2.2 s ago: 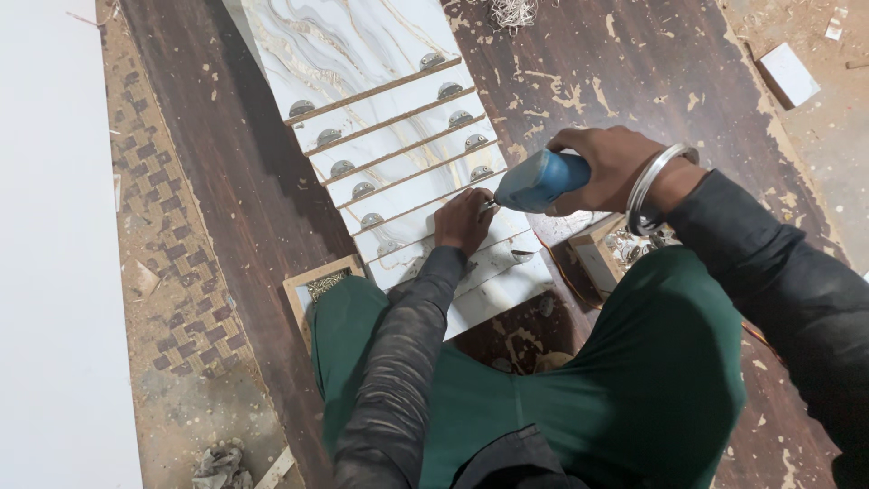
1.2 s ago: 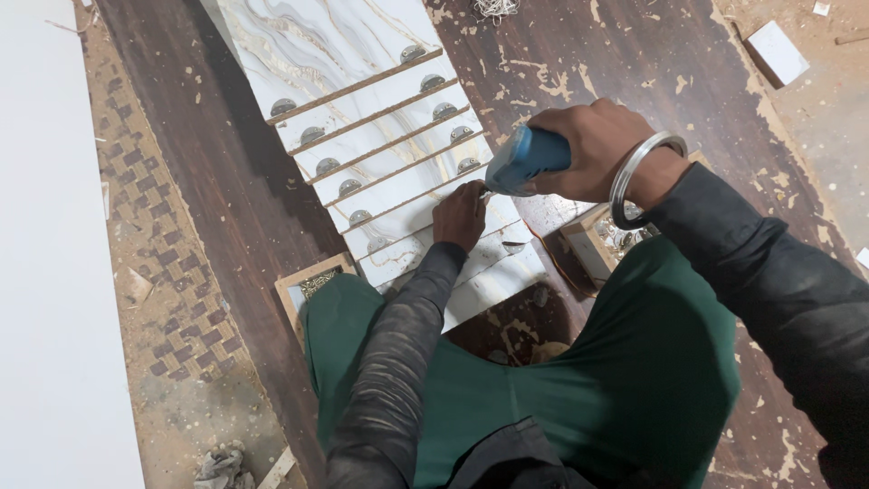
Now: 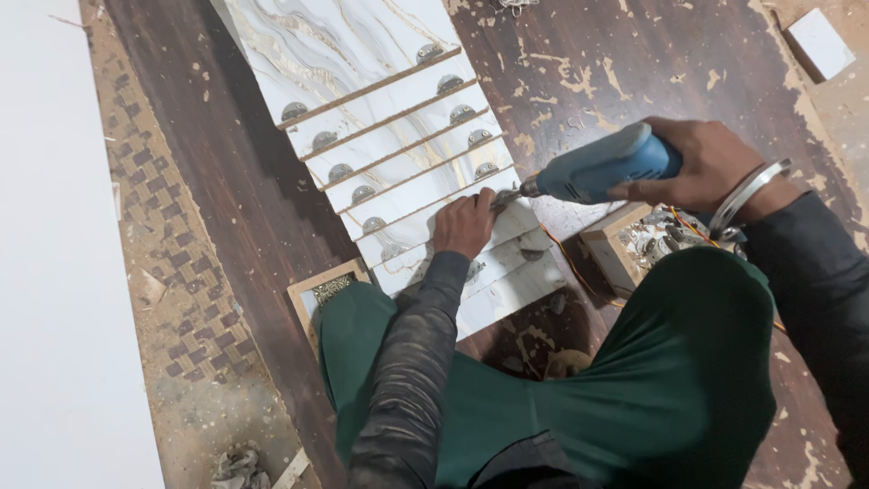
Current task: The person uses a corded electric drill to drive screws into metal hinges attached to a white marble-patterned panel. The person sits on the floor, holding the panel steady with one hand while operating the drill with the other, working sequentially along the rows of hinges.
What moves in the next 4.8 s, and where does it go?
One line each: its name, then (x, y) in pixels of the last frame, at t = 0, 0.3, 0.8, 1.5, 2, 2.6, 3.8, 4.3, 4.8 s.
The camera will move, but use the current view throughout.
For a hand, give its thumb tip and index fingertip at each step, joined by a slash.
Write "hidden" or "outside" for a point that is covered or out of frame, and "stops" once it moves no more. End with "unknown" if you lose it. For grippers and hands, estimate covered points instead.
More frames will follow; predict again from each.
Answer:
blue corded electric drill: (604, 166) (569, 175) (540, 180) (544, 177) (567, 202) (505, 298) (430, 345) (441, 342) (541, 286)
small screw: hidden hidden hidden hidden hidden (416, 245) (378, 262) (377, 257) (433, 216)
left hand: (489, 209)/(486, 199) (500, 208)/(490, 205) (502, 207)/(491, 209) (504, 203)/(490, 202) (443, 205)/(457, 198) (401, 244)/(414, 246) (363, 257)/(380, 265) (364, 255)/(380, 256) (457, 281)/(455, 258)
right hand: (620, 199)/(635, 139) (573, 222)/(556, 150) (568, 220)/(537, 153) (581, 208)/(536, 158) (599, 244)/(571, 165) (528, 347)/(522, 266) (454, 390)/(440, 315) (461, 387)/(457, 310) (538, 336)/(573, 269)

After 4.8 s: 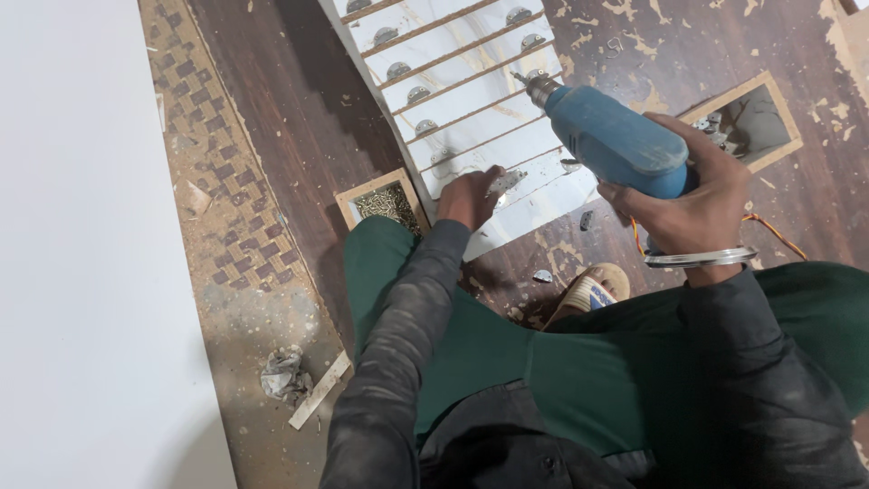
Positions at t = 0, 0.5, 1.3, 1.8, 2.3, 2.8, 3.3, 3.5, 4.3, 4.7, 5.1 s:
blue corded electric drill: (615, 140) (594, 160) (595, 157) (565, 160) (548, 176) (537, 183) (520, 192) (517, 191) (514, 188) (524, 150) (511, 133)
metal cabinet hinge: (505, 182) (493, 187) (467, 182) (450, 179) (462, 185) (453, 187) (458, 188) stops
small screw: (517, 76) (504, 104) (504, 102) (487, 119) (473, 143) (469, 160) (455, 183) (454, 182) (452, 182) hidden hidden
left hand: (499, 191)/(497, 169) (487, 192)/(486, 183) (481, 191)/(487, 176) (462, 178)/(444, 176) (465, 190)/(454, 181) (453, 191)/(446, 182) (455, 189)/(448, 186) (457, 189)/(450, 186) (455, 190)/(450, 186) stops
right hand: (611, 184)/(645, 124) (592, 207)/(624, 138) (591, 202)/(623, 135) (566, 204)/(592, 136) (555, 218)/(566, 155) (547, 223)/(553, 155) (534, 230)/(531, 168) (533, 228)/(530, 169) (532, 221)/(525, 163) (543, 175)/(560, 143) (529, 161)/(531, 110)

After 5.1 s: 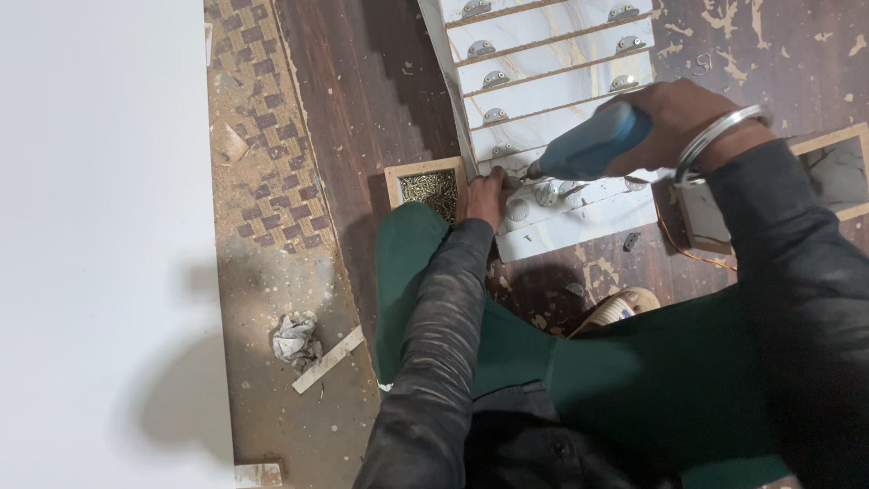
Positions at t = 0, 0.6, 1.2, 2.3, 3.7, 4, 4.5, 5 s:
blue corded electric drill: (592, 143) (621, 183) (586, 188) (578, 191) (578, 195) (572, 199) (579, 199) (594, 199)
left hand: (503, 192)/(501, 180) (508, 194)/(503, 183) (509, 189)/(505, 183) (501, 172)/(504, 173) (475, 158)/(485, 160) (476, 158)/(486, 164) (477, 158)/(485, 166) (485, 157)/(492, 168)
right hand: (608, 177)/(619, 121) (634, 202)/(645, 180) (591, 221)/(617, 164) (612, 226)/(585, 161) (595, 245)/(594, 171) (594, 249)/(590, 173) (597, 250)/(595, 172) (613, 251)/(604, 169)

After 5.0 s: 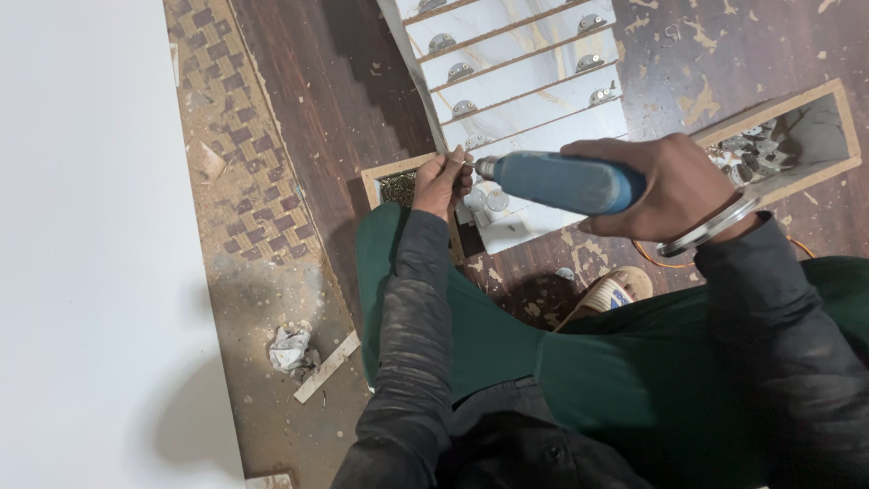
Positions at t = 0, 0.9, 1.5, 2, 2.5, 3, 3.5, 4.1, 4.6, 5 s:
blue corded electric drill: (562, 182) (544, 174) (541, 170) (542, 170) (541, 170) (519, 159) (505, 181) (593, 177) (591, 172) (635, 162)
small screw: hidden hidden hidden hidden hidden hidden hidden hidden (477, 159) (494, 139)
left hand: (459, 150)/(468, 161) (479, 166)/(487, 171) (477, 181)/(491, 172) (477, 180)/(492, 172) (474, 181)/(487, 167) (490, 185)/(463, 170) (483, 181)/(464, 172) (459, 161)/(463, 151) (467, 134)/(472, 144) (488, 132)/(491, 138)
right hand: (586, 233)/(568, 151) (564, 214)/(557, 146) (557, 208)/(552, 142) (558, 208)/(553, 141) (558, 206)/(553, 143) (532, 191)/(523, 135) (535, 192)/(504, 160) (609, 217)/(612, 149) (615, 204)/(606, 146) (650, 202)/(650, 137)

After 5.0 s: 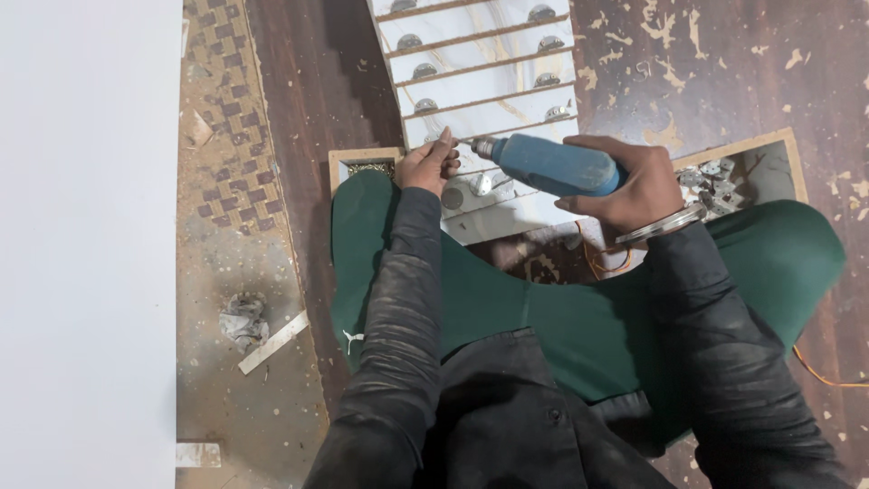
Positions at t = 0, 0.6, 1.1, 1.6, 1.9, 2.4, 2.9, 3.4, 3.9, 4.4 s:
blue corded electric drill: (554, 164) (563, 169) (574, 170) (613, 150) (680, 115) (673, 132) (658, 149) (667, 149) (654, 151) (655, 153)
small screw: (456, 141) (452, 137) (460, 132) (516, 106) (591, 37) (589, 69) (582, 119) (583, 134) (573, 139) (572, 140)
left hand: (449, 132)/(456, 140) (442, 128)/(454, 133) (449, 120)/(464, 129) (491, 125)/(506, 125) (559, 197)/(570, 178) (547, 159)/(553, 155) (536, 161)/(550, 147) (545, 161)/(548, 145) stops
right hand: (564, 203)/(571, 143) (575, 210)/(583, 145) (584, 212)/(596, 146) (613, 192)/(635, 131) (666, 155)/(709, 103) (664, 170)/(703, 117) (655, 181)/(679, 134) (672, 182)/(686, 126) (662, 188)/(673, 129) (664, 190)/(674, 132)

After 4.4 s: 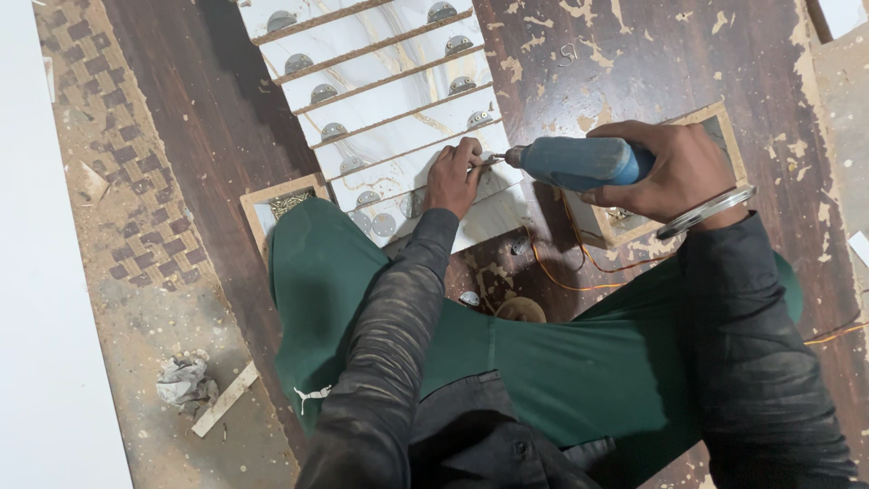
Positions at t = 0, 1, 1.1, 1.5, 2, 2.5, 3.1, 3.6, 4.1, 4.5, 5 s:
blue corded electric drill: (581, 162) (539, 143) (524, 144) (521, 130) (515, 139) (584, 137) (529, 122) (508, 122) (513, 132) (524, 142) (508, 173)
left hand: (476, 169)/(476, 152) (484, 167)/(478, 155) (484, 166)/(478, 154) (486, 168)/(480, 158) (484, 166)/(482, 152) (395, 168)/(388, 157) (322, 224)/(320, 224) (319, 215)/(319, 214) (318, 215)/(317, 218) (351, 181)/(352, 164) (390, 142)/(407, 145)
right hand: (595, 201)/(597, 136) (551, 179)/(553, 117) (537, 180)/(536, 117) (533, 166)/(528, 102) (524, 165)/(519, 109) (587, 166)/(613, 112) (533, 151)/(553, 97) (515, 153)/(528, 90) (523, 169)/(532, 100) (534, 177)/(547, 107) (523, 210)/(526, 143)

